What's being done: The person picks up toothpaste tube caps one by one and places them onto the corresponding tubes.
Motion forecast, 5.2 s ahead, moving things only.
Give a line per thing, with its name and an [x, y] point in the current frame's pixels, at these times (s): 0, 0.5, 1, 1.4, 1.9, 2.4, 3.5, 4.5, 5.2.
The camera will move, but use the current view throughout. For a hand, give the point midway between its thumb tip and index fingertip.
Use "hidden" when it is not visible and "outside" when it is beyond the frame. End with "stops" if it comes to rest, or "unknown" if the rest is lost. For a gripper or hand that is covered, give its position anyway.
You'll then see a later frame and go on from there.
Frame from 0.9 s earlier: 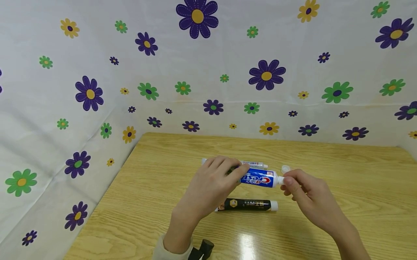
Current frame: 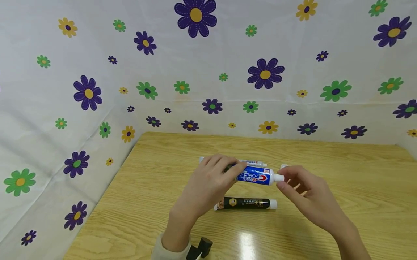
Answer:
blue and green Crest toothpaste tube: [243, 174] [244, 174] [245, 175] [245, 176] [245, 172] [244, 174] [255, 173] [255, 169] [250, 171]
small narrow white cap: [280, 178] [281, 179] [282, 179] [280, 181] [283, 180] [283, 180] [292, 175] [291, 170] [283, 172]
left hand: [234, 170] [235, 170] [235, 171] [235, 173] [233, 168] [222, 170] [233, 172] [231, 162] [228, 162]
right hand: [267, 176] [269, 176] [267, 178] [268, 181] [271, 180] [268, 179] [280, 173] [282, 172] [273, 173]

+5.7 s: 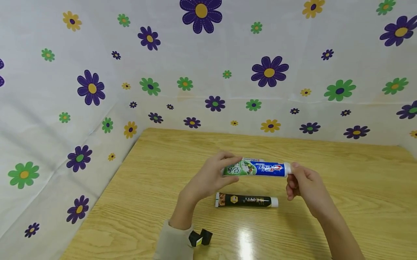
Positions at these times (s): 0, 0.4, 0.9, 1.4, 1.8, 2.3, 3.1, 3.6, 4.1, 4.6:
blue and green Crest toothpaste tube: [255, 168] [253, 168] [247, 173] [245, 175] [246, 177] stops
small narrow white cap: [289, 169] [287, 170] [279, 175] [272, 178] stops
left hand: [232, 166] [231, 165] [227, 169] [224, 171] [220, 171] [218, 172] [218, 171] [229, 158] [238, 160] [239, 154]
right hand: [278, 170] [274, 171] [267, 178] [263, 177] [264, 179] [264, 181] [268, 178] [277, 164] [272, 166] [273, 161]

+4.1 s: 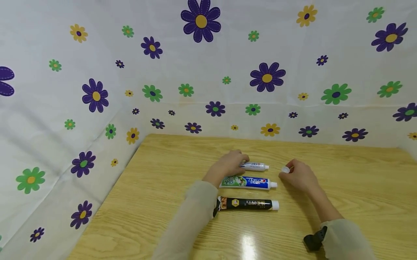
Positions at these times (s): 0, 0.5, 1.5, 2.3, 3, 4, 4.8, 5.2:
silver-white and green toothpaste tube: [245, 166] [245, 158] [243, 157] [244, 160] [244, 165] [245, 166] stops
wide translucent white cap: [286, 170] [288, 165] [283, 158] [284, 160] [280, 166] [277, 167] stops
right hand: [272, 169] [273, 163] [267, 158] [273, 162] [265, 167] [265, 168] [265, 168] [267, 164]

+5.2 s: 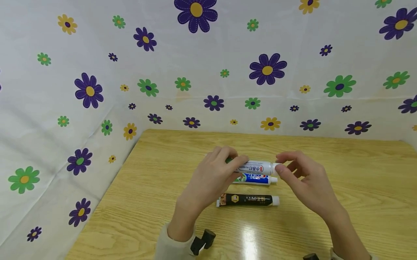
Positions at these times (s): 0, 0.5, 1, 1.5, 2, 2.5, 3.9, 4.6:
right hand: [267, 161] [269, 163] [263, 170] [262, 174] [265, 166] [262, 171] [263, 167] [259, 175]

